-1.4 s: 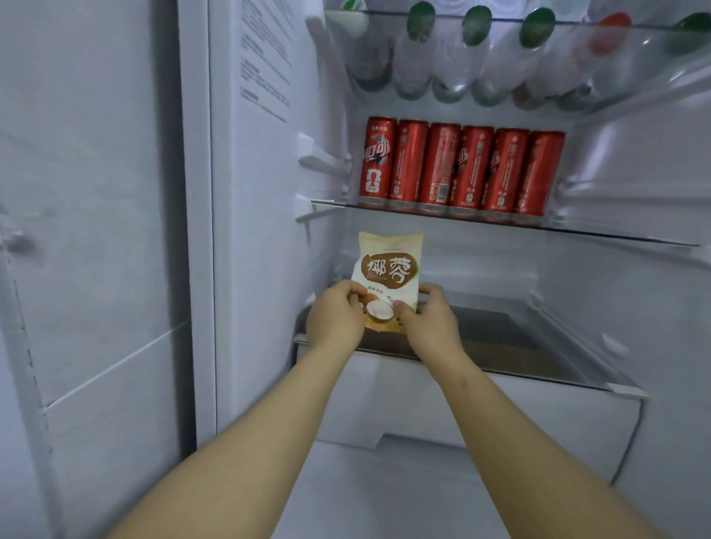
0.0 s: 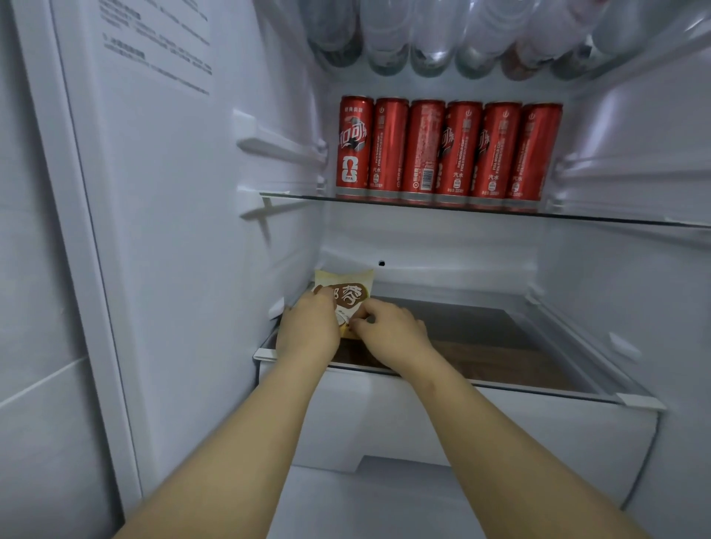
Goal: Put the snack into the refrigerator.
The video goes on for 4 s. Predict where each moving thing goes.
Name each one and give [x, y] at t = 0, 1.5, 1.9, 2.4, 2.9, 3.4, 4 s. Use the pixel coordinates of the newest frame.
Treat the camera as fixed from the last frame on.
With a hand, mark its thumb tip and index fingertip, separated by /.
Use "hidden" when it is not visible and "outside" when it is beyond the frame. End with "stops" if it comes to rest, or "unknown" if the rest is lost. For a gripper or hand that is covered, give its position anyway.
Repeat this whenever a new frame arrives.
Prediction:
cream coconut snack packet: [344, 300] [344, 336] hidden hidden hidden hidden hidden
left hand: [319, 311]/[328, 301] outside/[550, 538] outside unknown
right hand: [354, 315]/[348, 322] outside unknown

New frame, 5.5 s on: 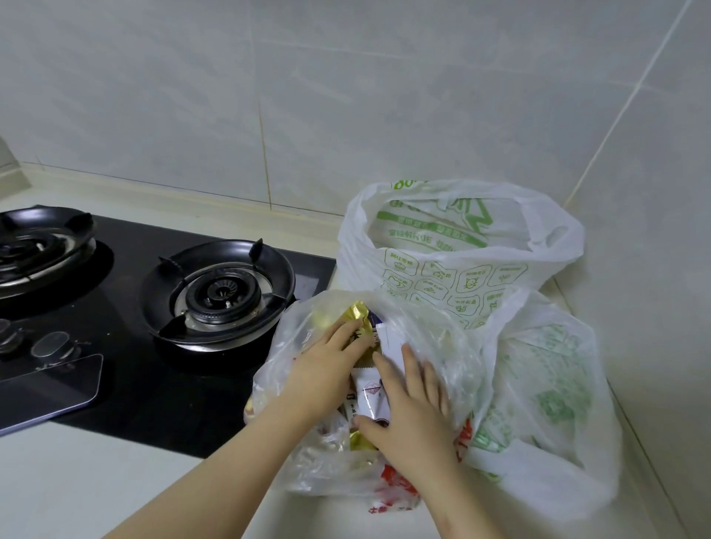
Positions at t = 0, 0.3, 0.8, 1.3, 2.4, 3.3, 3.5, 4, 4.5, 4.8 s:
wide gold foil snack: [355, 321] [339, 338] [331, 360] [331, 385] [329, 392] [325, 381] [326, 375] [275, 385] [55, 476] outside
narrow gold foil snack: [360, 441] [360, 441] [358, 460] [361, 459] [395, 398] [392, 393] [407, 383] [395, 397] [232, 426] [41, 511]
left hand: [338, 364]/[376, 332] [331, 395]/[361, 359] [334, 429]/[343, 411] [338, 451]/[345, 410] [340, 449]/[344, 399] [343, 402]/[325, 350] [341, 387]/[325, 338] [220, 347]/[299, 340] [5, 461]/[35, 448] outside
right hand: [353, 411]/[373, 347] [355, 418]/[357, 417] [336, 485]/[335, 420] [341, 470]/[349, 451] [374, 423]/[376, 420] [379, 408]/[377, 360] [389, 391]/[394, 344] [398, 379]/[375, 380] [188, 413]/[171, 408] outside

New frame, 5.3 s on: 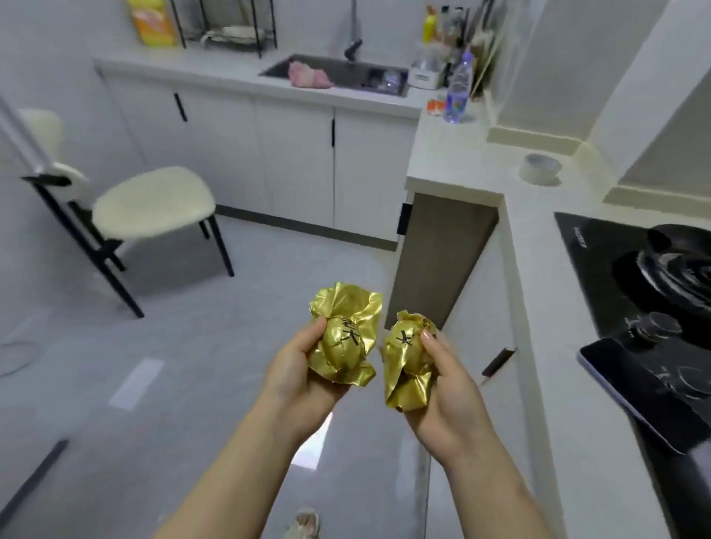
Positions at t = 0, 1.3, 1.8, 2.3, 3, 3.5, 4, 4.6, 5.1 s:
wide gold foil snack: [344, 335] outside hidden hidden hidden hidden hidden hidden hidden
narrow gold foil snack: [409, 359] outside hidden hidden hidden hidden hidden hidden hidden
left hand: [333, 319]/[352, 316] outside unknown
right hand: [414, 333]/[399, 317] outside outside unknown

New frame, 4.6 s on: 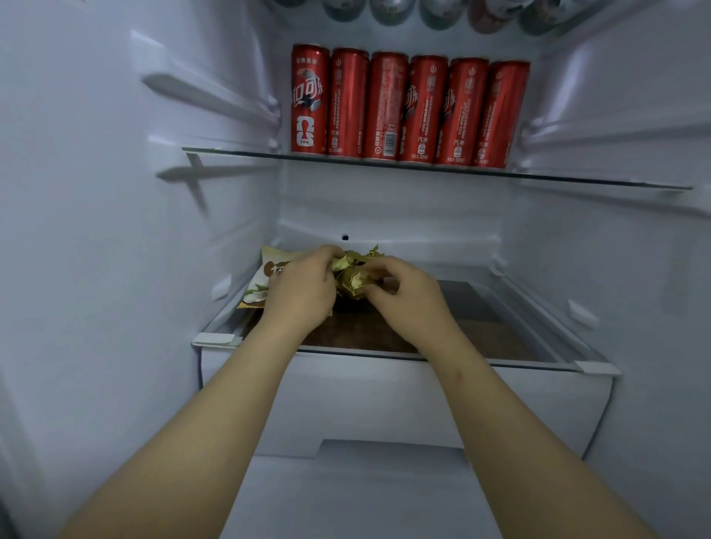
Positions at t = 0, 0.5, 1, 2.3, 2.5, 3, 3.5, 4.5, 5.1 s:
narrow gold foil snack: [360, 278] [360, 280] [362, 279] [389, 315] hidden hidden hidden hidden hidden
left hand: [322, 262]/[338, 247] [331, 261]/[342, 256] [337, 264]/[342, 259] outside outside unknown
right hand: [366, 282]/[358, 262] [380, 291]/[363, 257] [378, 281]/[372, 257] outside outside unknown

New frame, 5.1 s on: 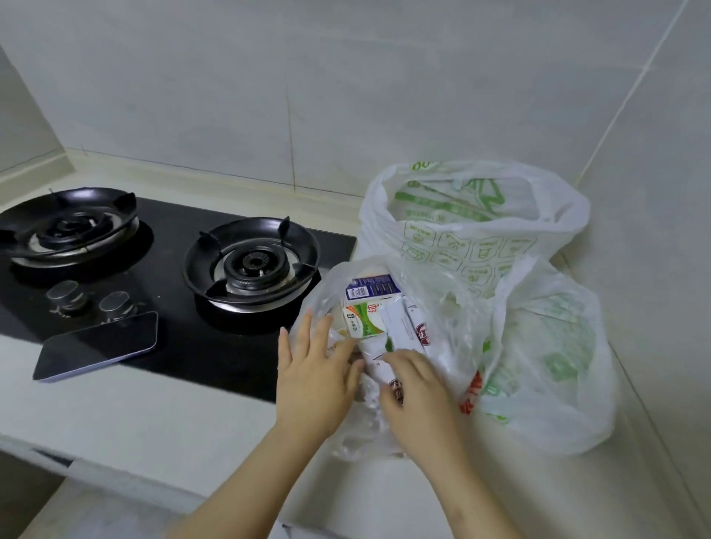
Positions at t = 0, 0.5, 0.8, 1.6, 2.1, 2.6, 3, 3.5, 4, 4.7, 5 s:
gold and white snack pouch: hidden [337, 347] [332, 346] [330, 343] [318, 309] [316, 261] [304, 274] [239, 315] outside hidden hidden
gold and white snack pouch: hidden hidden [345, 371] [347, 358] [347, 322] [354, 282] [359, 280] [300, 306] [32, 480] hidden hidden
left hand: [354, 366]/[346, 358] [348, 368]/[327, 333] [342, 365]/[319, 320] [321, 340]/[317, 332] [316, 307]/[314, 303] [308, 249]/[314, 262] [299, 260]/[306, 255] [259, 324]/[244, 298] outside unknown
right hand: [384, 385]/[379, 361] [363, 395]/[360, 345] [334, 397]/[357, 361] [328, 385]/[353, 349] [338, 339]/[355, 346] [357, 295]/[371, 309] [364, 285]/[378, 266] [297, 317]/[301, 292] [40, 485]/[20, 453] unknown

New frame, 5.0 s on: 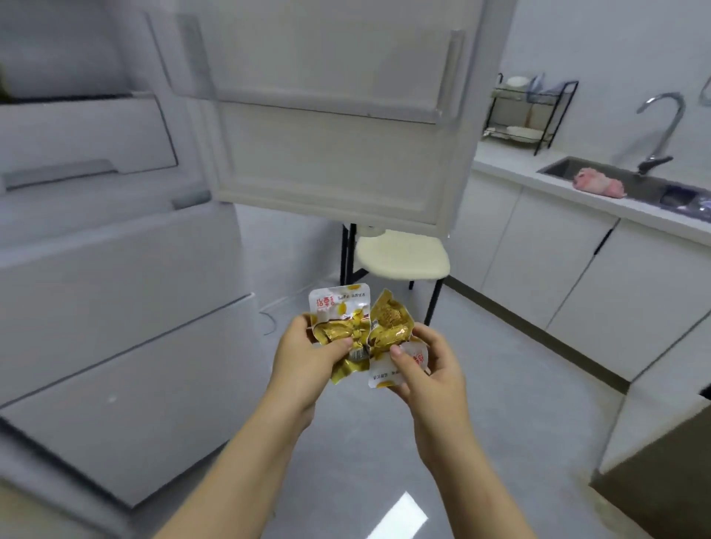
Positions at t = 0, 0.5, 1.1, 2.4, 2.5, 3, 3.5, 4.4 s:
gold and white snack pouch: [341, 327] [167, 247] [74, 121] [59, 70] [64, 71] [82, 74] [86, 78] [86, 72]
gold and white snack pouch: [393, 339] [211, 233] [117, 110] [86, 70] [94, 73] [101, 73] [103, 70] [101, 64]
left hand: [352, 337]/[338, 313] [187, 260]/[165, 242] [91, 138]/[67, 119] [42, 73]/[55, 63] [46, 73]/[57, 67] [71, 77]/[63, 60] [84, 83]/[84, 77] [86, 77]/[88, 68]
right hand: [390, 346]/[400, 325] [218, 250]/[219, 225] [120, 126]/[120, 101] [105, 82]/[86, 68] [114, 85]/[95, 72] [111, 83]/[102, 72] [112, 82]/[112, 80] [108, 75]/[113, 71]

